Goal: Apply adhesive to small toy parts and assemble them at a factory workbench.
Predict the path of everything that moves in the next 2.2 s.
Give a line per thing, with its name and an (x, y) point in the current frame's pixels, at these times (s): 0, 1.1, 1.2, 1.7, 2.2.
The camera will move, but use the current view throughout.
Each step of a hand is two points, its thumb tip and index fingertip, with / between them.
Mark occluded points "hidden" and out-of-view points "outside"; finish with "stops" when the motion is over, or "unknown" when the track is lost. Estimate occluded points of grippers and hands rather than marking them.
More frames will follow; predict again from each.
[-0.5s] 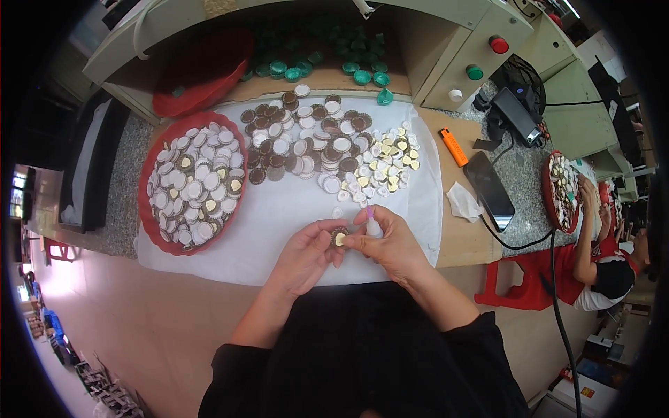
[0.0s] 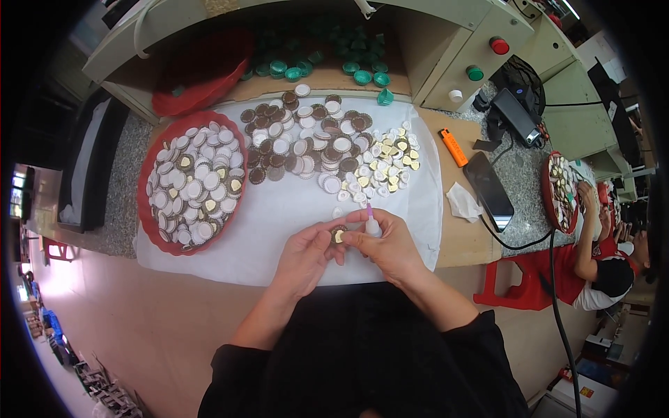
small white glue bottle with pink nozzle: (372, 225) (371, 225) (372, 224) (377, 223) (383, 216)
left hand: (327, 235)/(346, 224) (334, 237)/(343, 224) (336, 237)/(345, 224) (331, 235)/(338, 228) (214, 185)/(206, 173)
right hand: (349, 235)/(350, 224) (348, 237)/(345, 231) (349, 238)/(345, 232) (355, 235)/(352, 232) (367, 224)/(362, 227)

